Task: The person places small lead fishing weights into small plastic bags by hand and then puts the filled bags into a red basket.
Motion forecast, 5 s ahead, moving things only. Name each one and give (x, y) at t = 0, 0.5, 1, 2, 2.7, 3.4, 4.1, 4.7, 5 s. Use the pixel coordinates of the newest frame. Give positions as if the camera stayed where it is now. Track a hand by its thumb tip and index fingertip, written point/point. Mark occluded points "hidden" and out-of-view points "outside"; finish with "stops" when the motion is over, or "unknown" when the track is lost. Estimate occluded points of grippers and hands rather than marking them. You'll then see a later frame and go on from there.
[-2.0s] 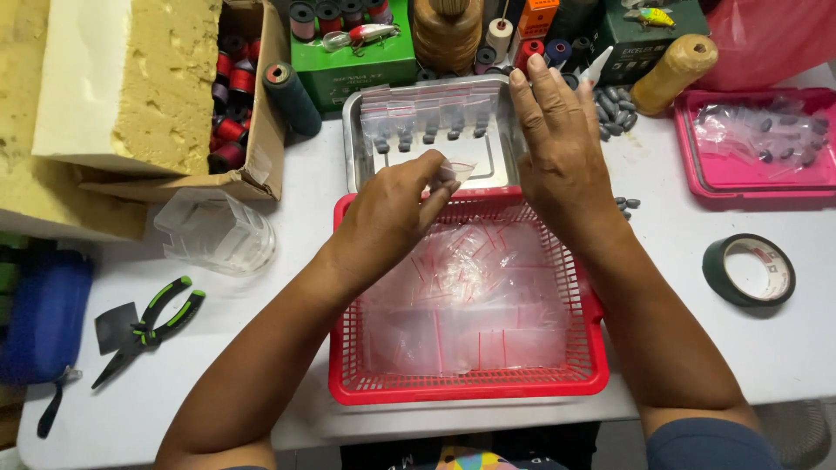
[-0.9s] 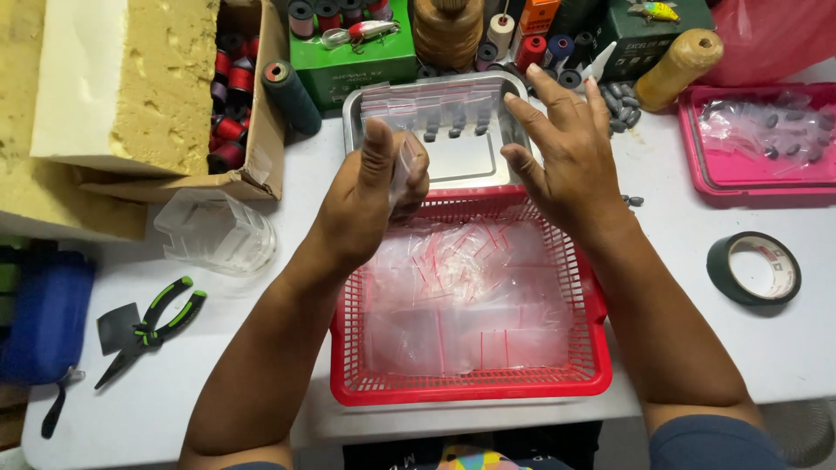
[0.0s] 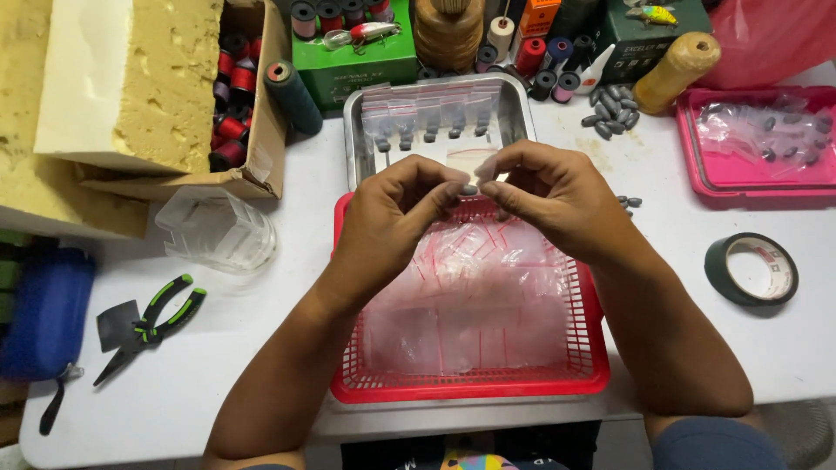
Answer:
left hand: (462, 188)/(464, 183) (462, 181)/(465, 172) (450, 182)/(454, 169) (454, 178)/(453, 171) (454, 182)/(452, 171) (451, 177)/(450, 168) (447, 171)/(449, 168) (464, 198)/(453, 181) (457, 184)/(453, 179)
right hand: (483, 187)/(477, 178) (467, 184)/(464, 178) (478, 176)/(473, 167) (468, 183)/(467, 171) (480, 180)/(476, 170) (479, 174)/(475, 167) (481, 172)/(474, 165) (471, 178)/(465, 184) (458, 193)/(460, 184)

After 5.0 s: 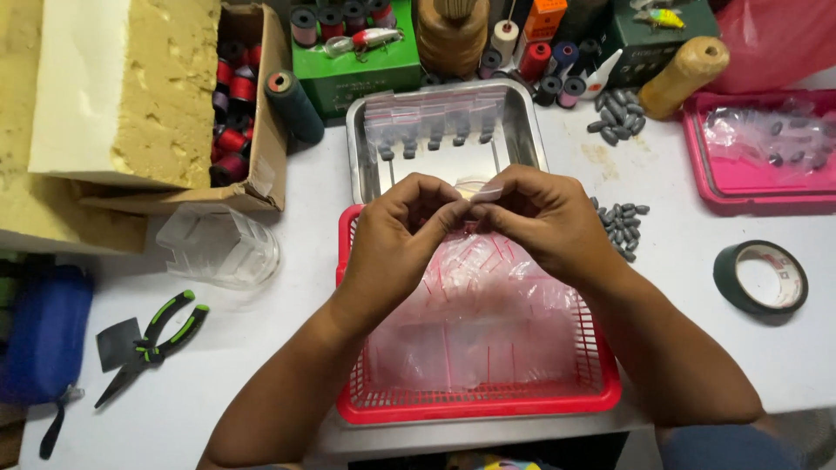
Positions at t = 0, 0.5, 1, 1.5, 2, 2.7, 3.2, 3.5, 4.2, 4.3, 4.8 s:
left hand: (469, 203)/(464, 198) (468, 202)/(465, 201) (470, 201)/(465, 199) (464, 200)/(463, 195) (465, 199)/(467, 194) (478, 223)/(467, 202) (473, 209)/(466, 199) (470, 208)/(466, 197) (462, 207)/(463, 199) (463, 206)/(464, 199) (466, 214)/(466, 207)
right hand: (469, 212)/(471, 202) (471, 210)/(471, 203) (475, 207)/(471, 210) (475, 205)/(471, 198) (486, 195)/(480, 185) (485, 199)/(478, 192) (487, 197)/(480, 192) (479, 207)/(474, 195) (486, 203)/(478, 177) (523, 176)/(509, 141) (571, 173)/(625, 82)

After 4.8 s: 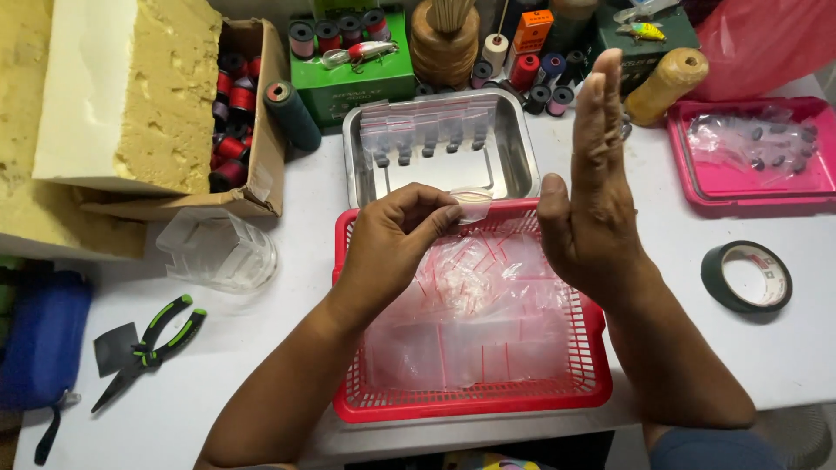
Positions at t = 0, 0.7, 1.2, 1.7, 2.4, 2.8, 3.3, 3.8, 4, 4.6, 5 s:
small clear zip bag with lead weight: (472, 206) (470, 208) (469, 207) (469, 205) (465, 198) (464, 197) (465, 197) (461, 193) stops
right hand: (555, 174)/(600, 87) (563, 166)/(585, 75) outside outside/(816, 26) (470, 210)/(468, 198) (542, 183)/(557, 103) (532, 192)/(555, 96) (651, 165)/(728, 34) (679, 138)/(742, 16) (675, 126)/(680, 43) (719, 99)/(677, 61)

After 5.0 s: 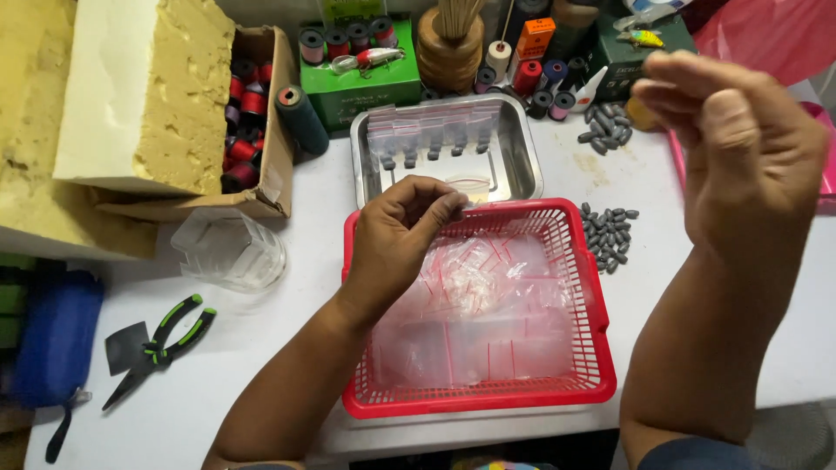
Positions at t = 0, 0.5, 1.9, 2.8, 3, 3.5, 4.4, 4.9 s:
right hand: (716, 105)/(676, 70) (734, 158)/(774, 26) (672, 156)/(694, 37) (669, 144)/(688, 34) (655, 134)/(670, 32) (663, 131)/(676, 30) (723, 128)/(749, 22) (491, 217)/(478, 181)

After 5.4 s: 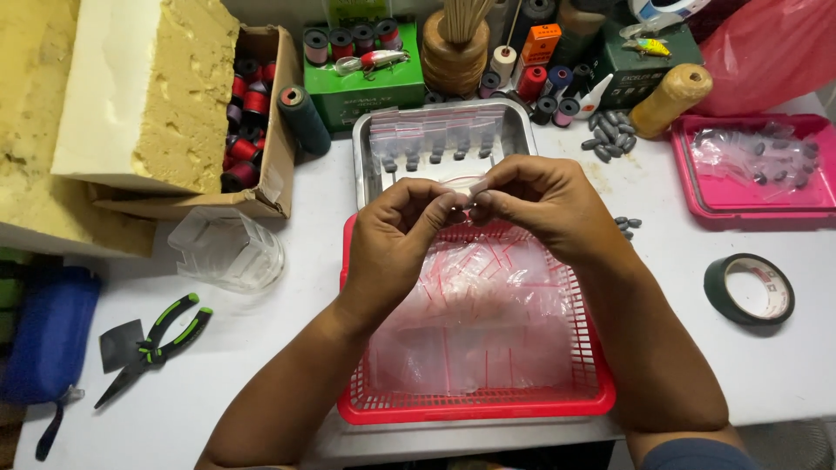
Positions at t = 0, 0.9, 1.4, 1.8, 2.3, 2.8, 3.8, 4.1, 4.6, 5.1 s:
small clear zip bag with lead weight: (465, 196) (463, 207) (468, 208) (469, 208) (473, 210) (468, 218) stops
left hand: (453, 194)/(454, 191) (470, 217)/(465, 197) (461, 202)/(466, 197) (463, 200)/(471, 199) (462, 204)/(473, 202) (465, 210)/(473, 215) (470, 217)/(471, 221) (472, 221)/(470, 216) (469, 217)/(471, 214) (464, 215)/(467, 218)
right hand: (478, 198)/(475, 189) (474, 211)/(468, 209) (483, 213)/(474, 205) (481, 205)/(474, 207) (481, 210)/(471, 207) (474, 216)/(468, 214) (483, 222)/(470, 218) stops

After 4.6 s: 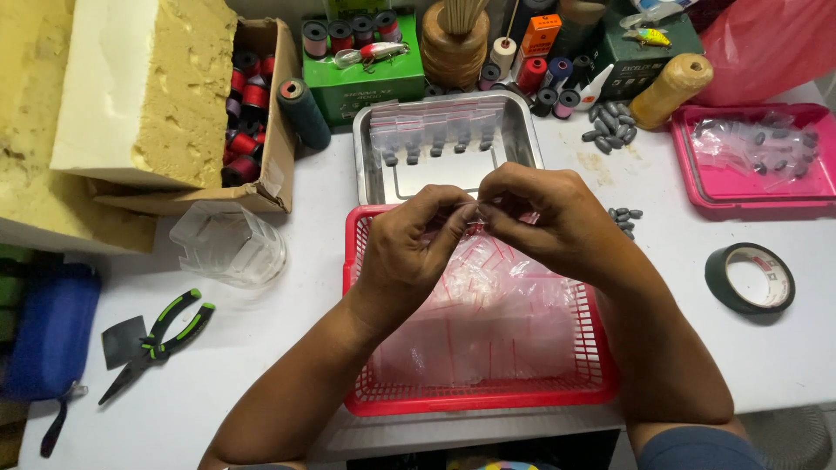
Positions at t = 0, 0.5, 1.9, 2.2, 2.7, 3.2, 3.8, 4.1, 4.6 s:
small clear zip bag with lead weight: (475, 213) (472, 215) (480, 186) (477, 185) (487, 206) (544, 126) (572, 115) (546, 106) (446, 145)
left hand: (472, 207)/(474, 204) (468, 205)/(470, 208) (463, 202)/(462, 193) (471, 209)/(469, 194) (475, 219)/(479, 212) (417, 199)/(421, 171) (398, 208)/(384, 211) (391, 219)/(374, 224) (388, 217)/(373, 226)
right hand: (486, 209)/(476, 200) (484, 208)/(473, 204) (486, 196)/(484, 198) (486, 199)/(484, 202) (489, 205)/(483, 203) (559, 126)/(553, 136) (573, 97)/(561, 112) (533, 106)/(536, 113) (448, 142)/(447, 144)

